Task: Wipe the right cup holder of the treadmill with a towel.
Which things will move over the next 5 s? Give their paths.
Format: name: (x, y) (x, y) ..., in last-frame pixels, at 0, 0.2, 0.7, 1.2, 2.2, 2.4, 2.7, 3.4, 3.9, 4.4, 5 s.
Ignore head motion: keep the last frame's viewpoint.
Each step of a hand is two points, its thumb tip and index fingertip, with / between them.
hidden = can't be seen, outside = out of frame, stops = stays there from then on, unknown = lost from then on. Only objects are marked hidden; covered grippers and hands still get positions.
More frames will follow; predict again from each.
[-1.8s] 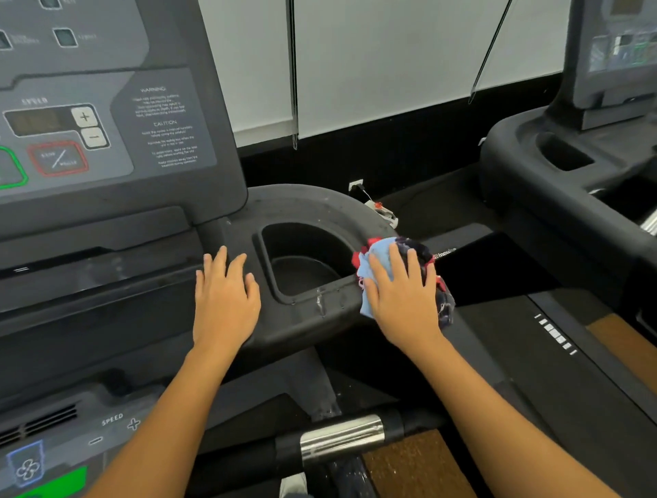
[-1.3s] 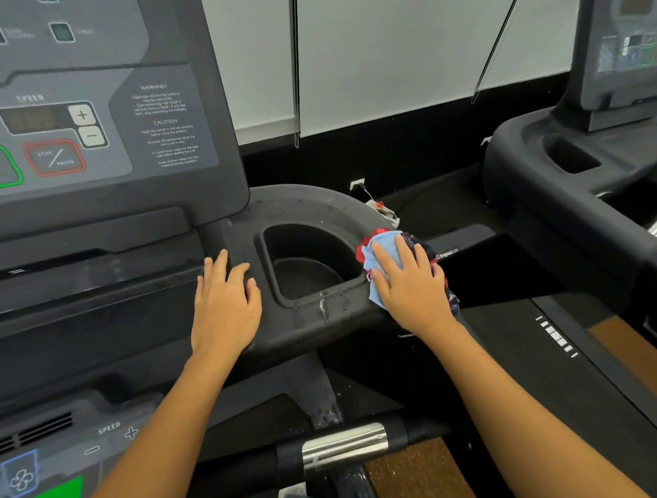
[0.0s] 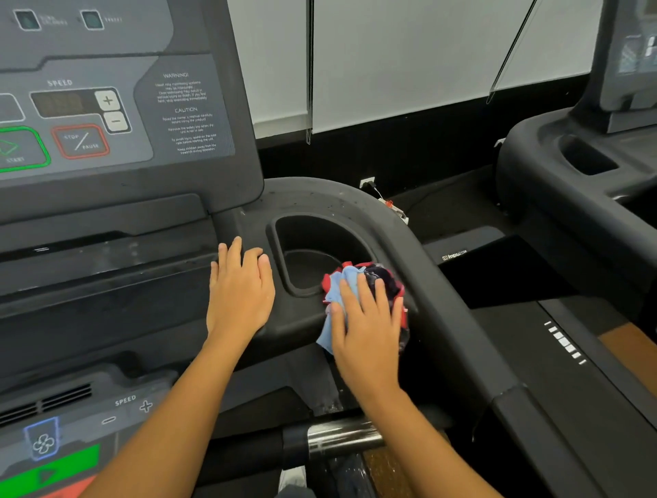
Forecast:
red and blue patchwork towel: (362, 305) (313, 322) (413, 215) (377, 217) (312, 190) (296, 194) (317, 192) (287, 224) (330, 234) (299, 270) (299, 272)
left hand: (260, 257)/(258, 247) (257, 259)/(260, 253) (263, 256)/(261, 247) (269, 256)/(260, 245) (273, 253)/(258, 238) (274, 253)/(258, 235) (271, 251)/(255, 233) (269, 244)/(240, 218) (269, 245)/(240, 222) (271, 246)/(245, 224) (270, 249)/(249, 231)
right hand: (339, 306)/(345, 284) (277, 335)/(278, 307) (419, 202)/(410, 189) (357, 218)/(358, 193) (286, 198)/(281, 173) (253, 204)/(252, 184) (285, 199)/(284, 173) (256, 244)/(245, 232) (339, 202)/(338, 227) (301, 279)/(302, 274) (305, 282)/(310, 267)

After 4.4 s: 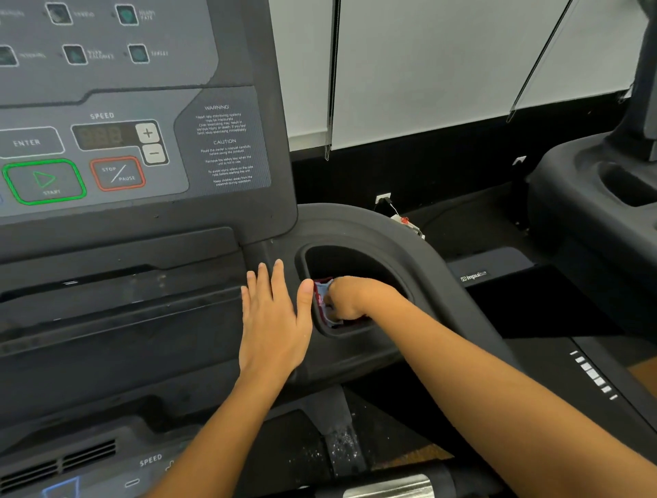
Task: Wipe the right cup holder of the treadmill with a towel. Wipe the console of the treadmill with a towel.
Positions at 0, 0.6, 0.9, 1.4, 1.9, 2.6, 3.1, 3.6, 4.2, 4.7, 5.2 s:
red and blue patchwork towel: (326, 302) (326, 304) (342, 303) (328, 300) (326, 310) (336, 305) (341, 308) (225, 340) (221, 347) (204, 325) (201, 328)
left hand: (306, 285)/(276, 256) (305, 288)/(280, 264) (304, 289)/(280, 265) (307, 288)/(282, 266) (307, 288)/(284, 266) (303, 290)/(292, 273) (329, 303)/(315, 288) (231, 324)/(186, 279) (258, 338)/(249, 298) (239, 321)/(231, 281) (241, 323)/(235, 285)
right hand: (329, 312)/(329, 305) (333, 315)/(337, 297) (344, 299)/(350, 285) (335, 308)/(333, 277) (324, 318)/(330, 313) (335, 312)/(327, 307) (362, 293)/(321, 299) (301, 312)/(289, 292) (286, 308)/(287, 296) stops

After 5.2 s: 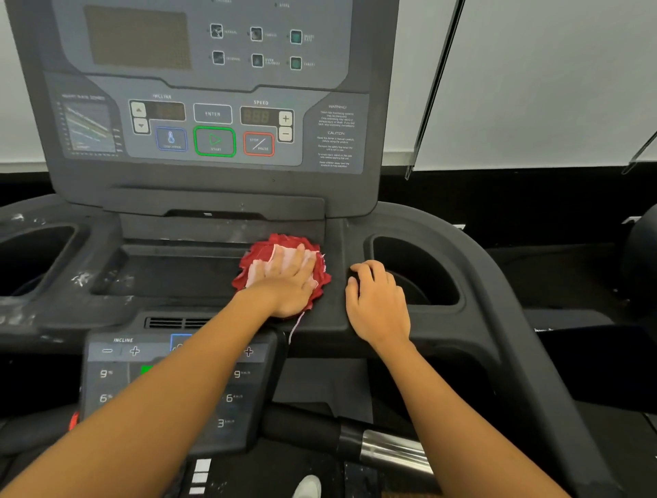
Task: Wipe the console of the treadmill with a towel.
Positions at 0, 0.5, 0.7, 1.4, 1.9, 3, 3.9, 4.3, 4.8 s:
red and blue patchwork towel: (281, 273) (290, 292) (289, 295) (246, 285) (235, 294) (241, 253) (238, 258) (167, 260) (171, 262)
left hand: (312, 278)/(313, 249) (317, 290)/(323, 265) (317, 294)/(321, 270) (270, 286)/(272, 271) (243, 295)/(261, 287) (246, 248)/(243, 251) (257, 253)/(286, 238) (194, 261)/(215, 253) (200, 262)/(218, 248)
right hand: (352, 278)/(354, 267) (351, 278)/(354, 267) (352, 278)/(353, 267) (350, 278)/(353, 267) (294, 297)/(300, 288) (288, 288)/(295, 285) stops

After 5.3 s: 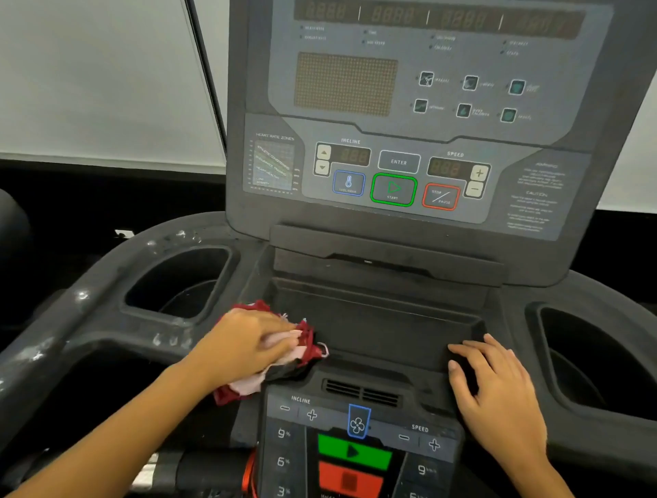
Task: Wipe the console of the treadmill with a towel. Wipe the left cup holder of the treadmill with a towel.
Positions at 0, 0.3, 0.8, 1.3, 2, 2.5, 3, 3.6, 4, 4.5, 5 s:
red and blue patchwork towel: (267, 351) (268, 339) (248, 330) (249, 336) (252, 327) (241, 333) (237, 335) (232, 348) (229, 359) (181, 350) (178, 336)
left hand: (302, 341)/(301, 325) (307, 349)/(320, 317) (280, 314)/(266, 278) (278, 321)/(277, 291) (273, 305)/(258, 274) (260, 306)/(246, 278) (257, 307)/(242, 280) (248, 315)/(235, 287) (246, 327)/(235, 294) (190, 312)/(181, 302) (135, 288)/(149, 284)
right hand: (453, 365)/(452, 353) (453, 363)/(452, 351) (456, 365)/(453, 352) (455, 365)/(452, 352) (455, 366)/(453, 354) (381, 333)/(379, 315) (290, 341)/(284, 309) (291, 338)/(284, 312) (291, 341)/(283, 314) (182, 312)/(191, 262) (169, 325)/(178, 279)

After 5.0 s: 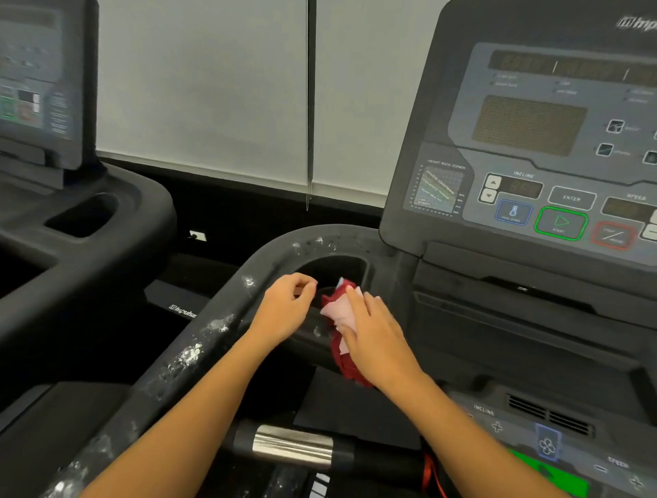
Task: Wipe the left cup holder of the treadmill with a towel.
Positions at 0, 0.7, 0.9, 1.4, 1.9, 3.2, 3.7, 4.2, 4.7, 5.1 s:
red and blue patchwork towel: (347, 331) (354, 344) (342, 345) (342, 344) (334, 337) (337, 272) (311, 252) (311, 257) (318, 252) (352, 245)
left hand: (313, 281)/(319, 280) (307, 305)/(313, 299) (307, 307)/(313, 302) (306, 305)/(314, 295) (250, 299)/(225, 284) (283, 275)/(264, 258) (281, 268)/(266, 256) (283, 263)/(266, 258) (278, 257)/(267, 256) (276, 257)/(266, 256)
right hand: (342, 320)/(349, 279) (335, 378)/(354, 334) (318, 394)/(327, 333) (326, 382)/(318, 334) (316, 379)/(316, 326) (342, 260)/(347, 239) (299, 246)/(298, 226) (295, 248)/(299, 230) (301, 244)/(308, 225) (343, 236)/(356, 219)

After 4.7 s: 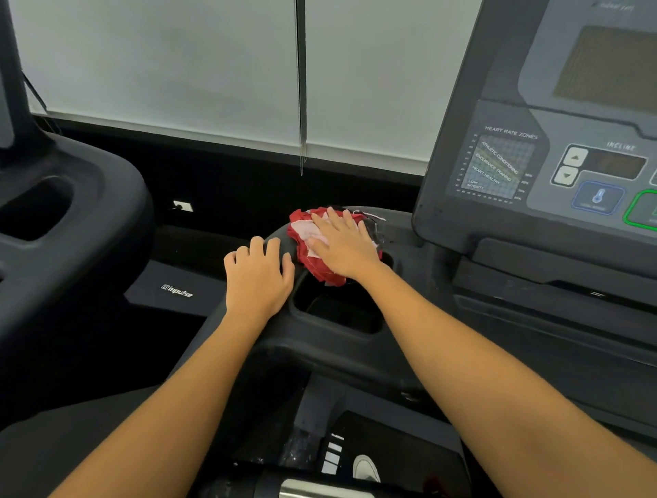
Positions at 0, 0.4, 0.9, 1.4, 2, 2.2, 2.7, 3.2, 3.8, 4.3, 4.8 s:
red and blue patchwork towel: (332, 244) (371, 232) (383, 248) (366, 235) (370, 234) (387, 239) (380, 316) (377, 269) (373, 273) (362, 279) (356, 267)
left hand: (284, 257)/(270, 254) (283, 258)/(269, 254) (285, 258)/(270, 252) (284, 259)/(270, 254) (282, 256)/(270, 252) (283, 256)/(270, 253) (285, 260)/(270, 256) (287, 259)/(271, 255) (286, 257)/(271, 255) (342, 247)/(361, 274) (360, 266)/(354, 260)
right hand: (311, 236)/(316, 210) (361, 222)/(374, 200) (380, 234)/(388, 215) (353, 229)/(356, 198) (361, 223)/(365, 201) (383, 227)/(381, 218) (368, 312)/(385, 268) (368, 254)/(370, 229) (370, 259)/(362, 242) (373, 244)/(369, 246) (406, 244)/(392, 257)

